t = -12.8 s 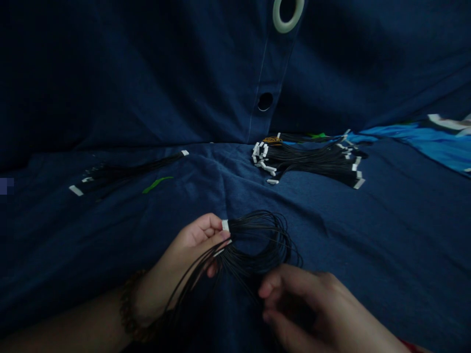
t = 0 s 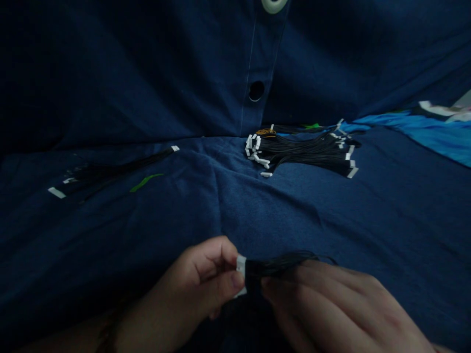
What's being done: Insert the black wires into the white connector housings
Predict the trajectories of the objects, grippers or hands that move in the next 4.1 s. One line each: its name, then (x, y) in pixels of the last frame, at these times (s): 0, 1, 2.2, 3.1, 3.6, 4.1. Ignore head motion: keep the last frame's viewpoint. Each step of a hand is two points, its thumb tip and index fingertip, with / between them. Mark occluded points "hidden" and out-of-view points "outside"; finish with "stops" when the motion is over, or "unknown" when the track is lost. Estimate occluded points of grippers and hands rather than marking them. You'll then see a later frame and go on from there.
black wire harness with white connectors: (269, 275) (234, 239) (232, 238) (267, 265) (263, 266) (241, 245)
left hand: (252, 271)/(239, 280) (219, 229)/(212, 222) (219, 228)/(216, 228) (244, 268)/(236, 280) (233, 254)/(232, 267) (222, 233)/(219, 231)
right hand: (287, 296)/(277, 316) (287, 270)/(270, 240) (356, 228)/(353, 247) (295, 296)/(273, 297) unknown

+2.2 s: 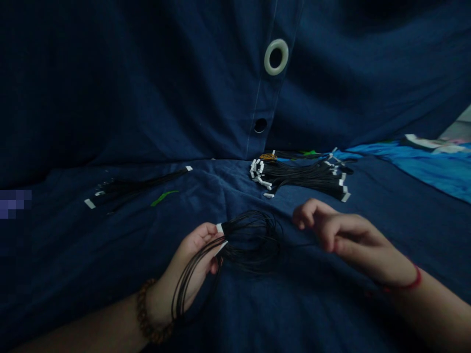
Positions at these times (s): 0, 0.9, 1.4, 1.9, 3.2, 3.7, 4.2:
black wire harness with white connectors: (243, 245) (270, 270) (266, 272) (249, 252) (274, 274) stops
left hand: (231, 238)/(228, 239) (252, 269)/(245, 282) (243, 260)/(241, 272) (233, 243)/(231, 241) (252, 277)/(244, 291) (254, 279)/(247, 288) (257, 281)/(247, 292)
right hand: (330, 238)/(330, 252) (292, 296)/(275, 294) unknown

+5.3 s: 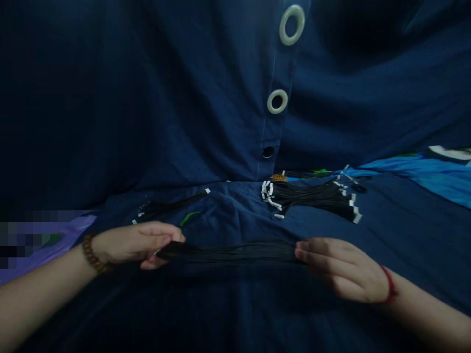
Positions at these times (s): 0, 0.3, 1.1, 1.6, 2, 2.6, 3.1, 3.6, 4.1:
black wire harness with white connectors: (232, 252) (204, 226) (268, 249) (293, 211) (303, 196) hidden hidden hidden hidden
black wire harness with white connectors: (174, 206) (174, 206) (174, 206) (174, 206) (174, 206) (174, 206) (162, 193) (192, 221) (266, 290)
left hand: (181, 243)/(172, 260) (161, 175)/(163, 195) (279, 281)/(282, 296) outside/(294, 350) (287, 209)/(282, 204) (211, 200)/(211, 193) (181, 186)/(180, 183) unknown
right hand: (316, 273)/(296, 262) (251, 280)/(241, 271) (298, 262)/(282, 251) outside/(290, 333) (319, 205)/(315, 198) (259, 250)/(250, 224) (240, 285)/(224, 268) (243, 279)/(227, 248) (317, 329)/(290, 343)

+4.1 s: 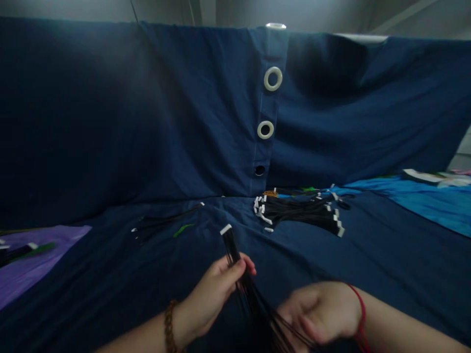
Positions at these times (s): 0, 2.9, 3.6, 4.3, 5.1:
black wire harness with white connectors: (249, 289) (249, 251) (248, 241) (251, 244) (252, 252)
left hand: (245, 258)/(253, 261) (266, 330)/(273, 346) (241, 278)/(238, 293) (221, 260)/(231, 271) (243, 283)/(248, 289)
right hand: (282, 305)/(265, 331) (246, 244)/(239, 244) (254, 234)/(246, 233) (257, 235)/(248, 237) (249, 245)/(242, 247)

